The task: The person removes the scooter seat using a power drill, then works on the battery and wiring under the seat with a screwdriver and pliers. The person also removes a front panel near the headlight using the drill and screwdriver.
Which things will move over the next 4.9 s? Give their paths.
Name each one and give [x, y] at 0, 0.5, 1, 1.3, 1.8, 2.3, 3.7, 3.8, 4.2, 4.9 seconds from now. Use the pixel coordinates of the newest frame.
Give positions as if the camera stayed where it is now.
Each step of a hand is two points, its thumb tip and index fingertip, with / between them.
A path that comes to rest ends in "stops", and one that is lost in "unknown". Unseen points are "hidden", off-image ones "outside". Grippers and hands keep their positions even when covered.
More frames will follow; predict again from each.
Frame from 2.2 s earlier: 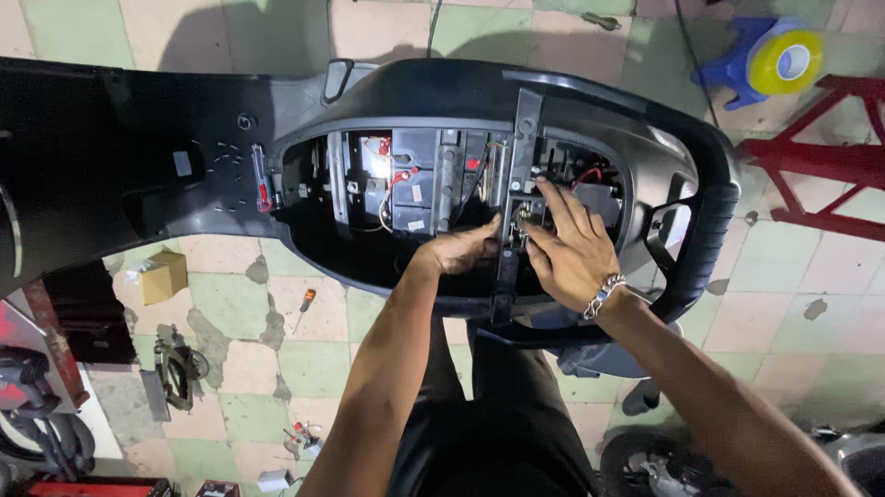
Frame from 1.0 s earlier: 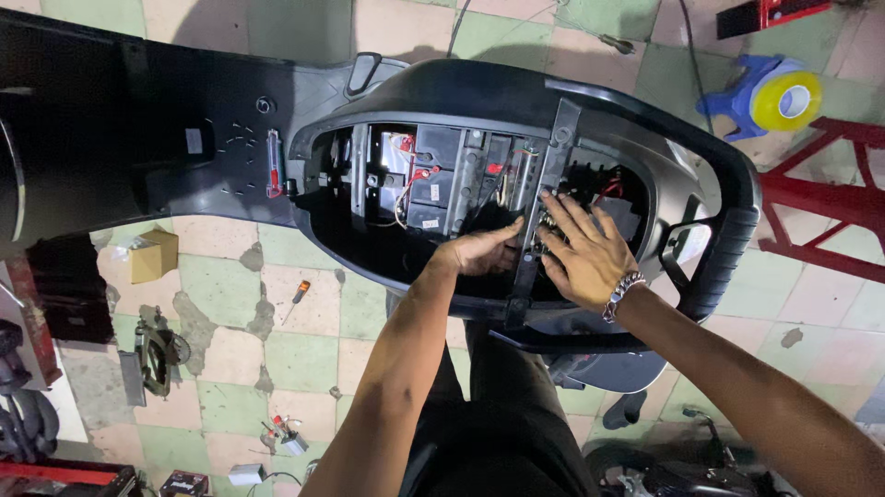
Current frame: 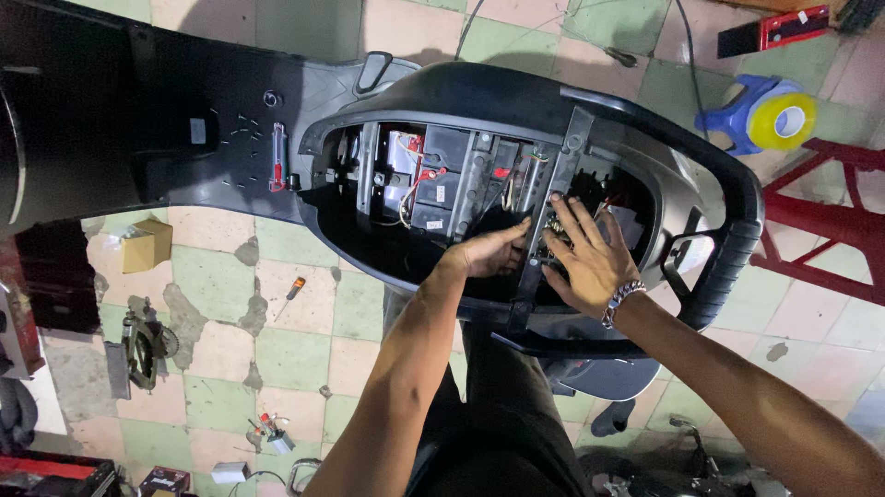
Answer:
left hand: [536, 212]/[557, 252] [533, 216]/[556, 248] [536, 238]/[538, 237] [548, 241]/[549, 238] [552, 237]/[540, 223] [551, 242]/[553, 223] [545, 231]/[534, 227] stops
right hand: [548, 273]/[548, 231] [549, 269]/[563, 238] [565, 281]/[564, 242] [556, 269]/[551, 232] [549, 268]/[553, 225] [554, 266]/[552, 228] [556, 271]/[557, 221] [552, 269]/[559, 225] [556, 253]/[557, 222] [550, 248]/[557, 218]

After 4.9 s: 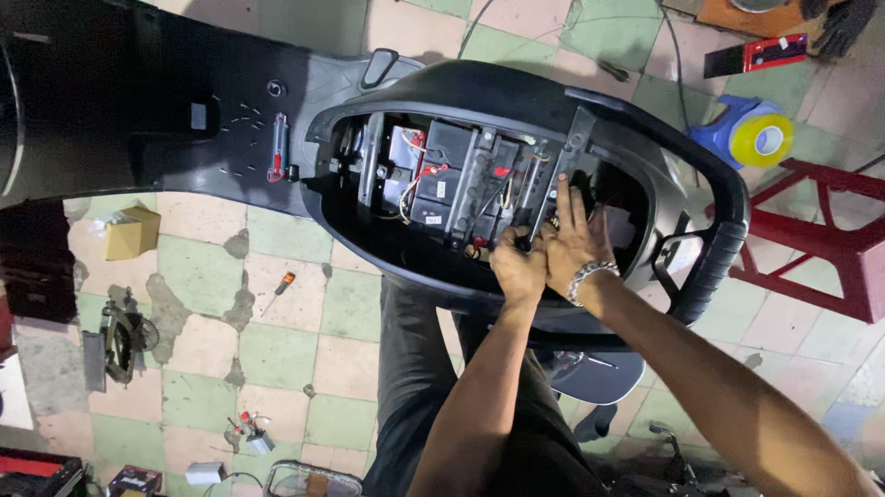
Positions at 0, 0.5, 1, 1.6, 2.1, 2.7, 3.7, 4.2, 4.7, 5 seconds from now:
left hand: [536, 237]/[526, 231] [541, 234]/[529, 229] [550, 226]/[528, 222] [534, 228]/[534, 220] [498, 227]/[503, 222] [505, 242]/[508, 234] [492, 253]/[494, 246] [482, 249]/[483, 241] [484, 283]/[485, 278] [517, 250]/[516, 242]
right hand: [544, 252]/[551, 224] [570, 273]/[553, 225] [554, 259]/[549, 222] [572, 256]/[558, 238] [529, 249]/[513, 248] [511, 275]/[511, 270] [532, 253]/[511, 249] [531, 232]/[513, 237] [526, 316]/[522, 309] [487, 332]/[483, 324]

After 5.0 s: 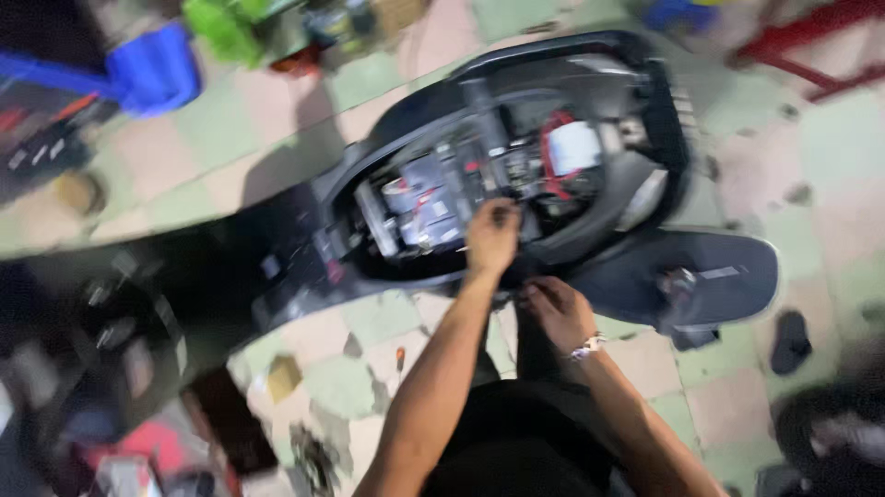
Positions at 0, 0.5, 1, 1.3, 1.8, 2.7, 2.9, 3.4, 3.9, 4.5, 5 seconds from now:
orange and black screwdriver: [401, 364] [401, 364] [401, 364] [401, 364] [396, 356] [462, 269] [469, 243] [480, 227] [477, 228] stops
left hand: [515, 208]/[511, 202] [391, 323]/[395, 320] [392, 399]/[390, 391] [410, 401]/[411, 397] [391, 343]/[388, 349] [439, 303]/[438, 300] [448, 262]/[450, 261] [458, 238]/[459, 240] [453, 235]/[457, 246] [450, 234]/[449, 256] [451, 233]/[450, 255]
right hand: [535, 289]/[530, 286] [433, 291]/[432, 285] [385, 369]/[385, 362] [398, 402]/[400, 395] [450, 385]/[453, 375] [463, 263]/[456, 269] [487, 223]/[477, 226] [510, 205]/[493, 215] [504, 207]/[494, 215] stops

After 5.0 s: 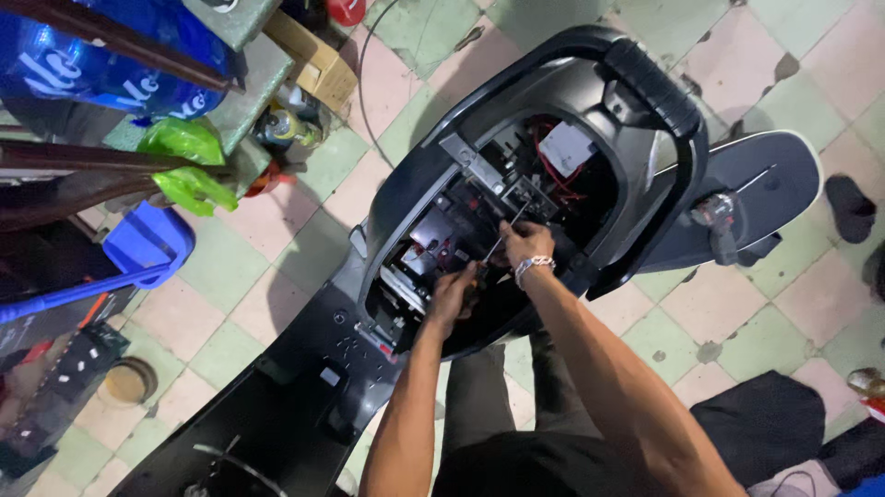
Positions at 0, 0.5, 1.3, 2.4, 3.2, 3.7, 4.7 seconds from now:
left hand: [471, 266]/[480, 285] [469, 262]/[480, 288] [469, 262]/[477, 282] [475, 261]/[476, 286] [469, 261]/[457, 279] [469, 262]/[459, 286] [471, 259]/[464, 284]
right hand: [501, 221]/[505, 230] [498, 220]/[505, 228] [495, 217]/[499, 229] [518, 187]/[496, 210] [503, 200]/[492, 201] stops

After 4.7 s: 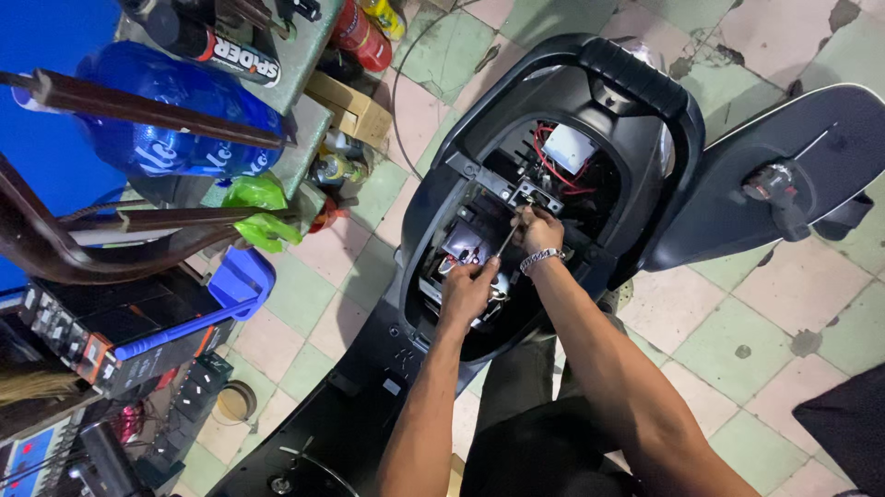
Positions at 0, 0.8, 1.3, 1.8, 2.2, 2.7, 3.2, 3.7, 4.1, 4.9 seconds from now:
orange and black screwdriver: [503, 246] [504, 250] [503, 253] [504, 253] [503, 258] [512, 268] [521, 292] [530, 316] [546, 300] [598, 287]
left hand: [497, 260]/[495, 284] [494, 264]/[497, 287] [495, 265]/[498, 287] [492, 267]/[498, 287] [493, 266]/[497, 288] [533, 207]/[515, 174] [531, 209]/[511, 190] [531, 221]/[517, 190] [532, 217]/[522, 183] [532, 200]/[529, 207]
right hand: [523, 200]/[514, 202] [524, 202]/[512, 204] [528, 202]/[515, 208] [527, 205]/[514, 222] [528, 204]/[516, 225] [527, 196]/[520, 226] [522, 204]/[512, 229] [535, 254]/[533, 270] [544, 235]/[542, 253] [566, 226]/[573, 238]

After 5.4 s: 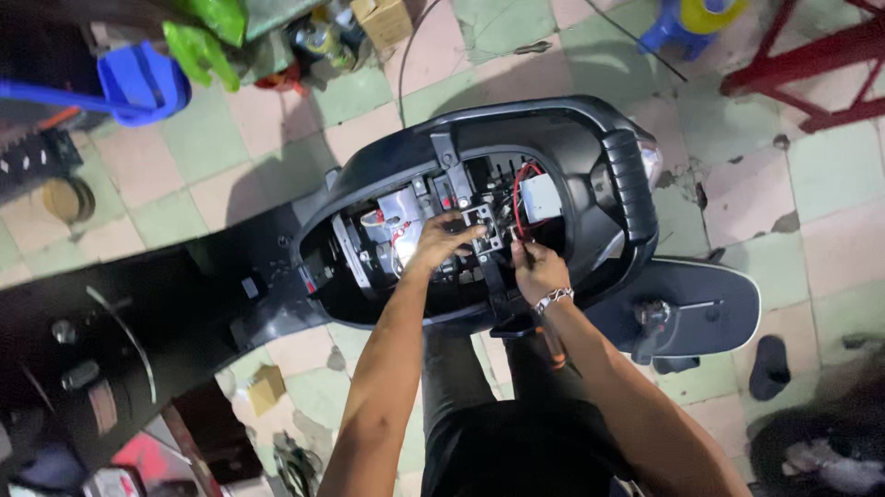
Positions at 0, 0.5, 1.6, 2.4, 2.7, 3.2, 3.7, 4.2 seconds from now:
orange and black screwdriver: [539, 306] [555, 276] [549, 227] [551, 227] [549, 233] [541, 223] [547, 226] [521, 218]
left hand: [484, 229]/[466, 214] [484, 225]/[477, 214] [488, 216]/[479, 199] [494, 220]/[484, 201] [493, 221]/[478, 205] [495, 221]/[482, 213] [490, 218]/[486, 202] [437, 231]/[440, 220]
right hand: [514, 245]/[516, 260] [514, 219]/[515, 230] [494, 226]/[508, 219] [505, 226]/[507, 218] [500, 226]/[511, 219] [489, 229]/[507, 224] [492, 226]/[506, 208] [482, 175]/[476, 191]

